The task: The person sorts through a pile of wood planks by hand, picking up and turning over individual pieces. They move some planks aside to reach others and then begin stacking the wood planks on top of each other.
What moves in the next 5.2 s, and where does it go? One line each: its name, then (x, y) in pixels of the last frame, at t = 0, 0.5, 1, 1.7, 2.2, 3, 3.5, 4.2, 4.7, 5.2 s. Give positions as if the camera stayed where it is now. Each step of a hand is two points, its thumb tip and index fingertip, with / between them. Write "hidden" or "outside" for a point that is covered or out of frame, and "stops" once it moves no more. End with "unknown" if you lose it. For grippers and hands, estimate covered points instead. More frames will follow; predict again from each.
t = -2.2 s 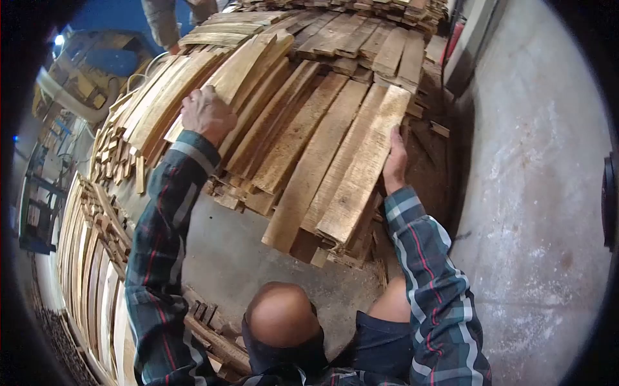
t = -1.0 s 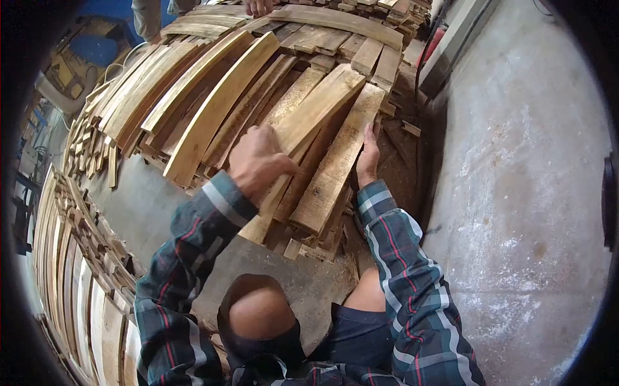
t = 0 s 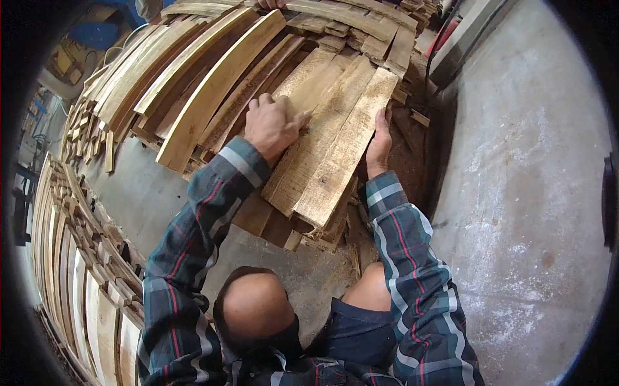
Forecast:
long pale wood plank: (219, 87) (219, 74) (229, 75) (320, 134) (316, 148) (267, 225) stops
rough rounded wood plank: (250, 91) (250, 91) (250, 91) (250, 91) (250, 91) (247, 95) (247, 89) (370, 121) (354, 139) (354, 139)
left hand: (306, 117)/(284, 110) (215, 102)/(197, 79) (201, 104)/(188, 97) (298, 146)/(289, 132) (298, 141)/(291, 124) (225, 106)/(232, 107) (250, 120)/(222, 104) (355, 184)/(334, 134) (369, 160)/(335, 104) (344, 122)/(332, 100)

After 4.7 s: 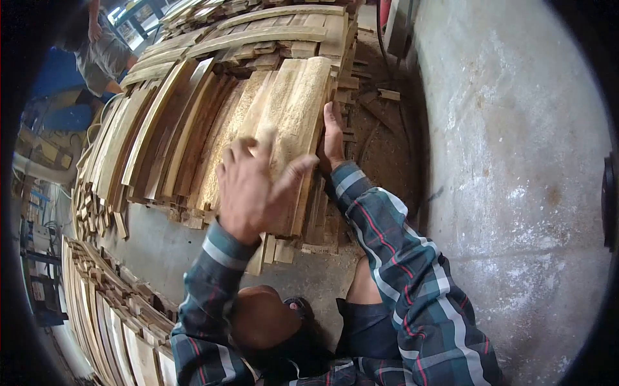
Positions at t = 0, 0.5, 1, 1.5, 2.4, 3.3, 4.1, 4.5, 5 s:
tan wood plank with dark knot: (155, 119) (155, 119) (155, 116) (143, 120) (270, 138) (260, 148) stops
wood plank with whitish patch: hidden (171, 132) (171, 132) (171, 132) (171, 132) (152, 140) (220, 169) (238, 162) (236, 164)
left hand: (304, 162)/(261, 125) (283, 134)/(273, 117) (143, 148)/(134, 145) (132, 153)/(122, 138) (248, 159)/(247, 148) (161, 161)/(147, 147) (203, 188)/(205, 181) (223, 154)/(226, 147) (226, 138)/(222, 120)
right hand: (331, 103)/(319, 94) (318, 101)/(307, 95) (320, 102)/(307, 98) (319, 103)/(304, 100) (334, 103)/(321, 98) (326, 100)/(310, 101) stops

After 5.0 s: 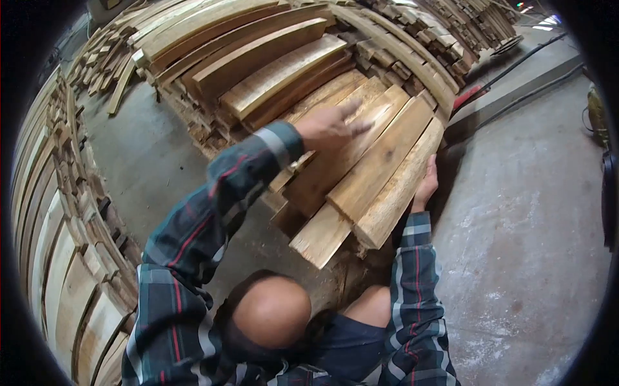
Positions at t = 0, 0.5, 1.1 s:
left hand: (367, 126)/(357, 101) (268, 79)/(261, 56) (268, 97)/(268, 77)
right hand: (433, 157)/(416, 143) (430, 157)/(415, 146) (441, 188)/(435, 186)

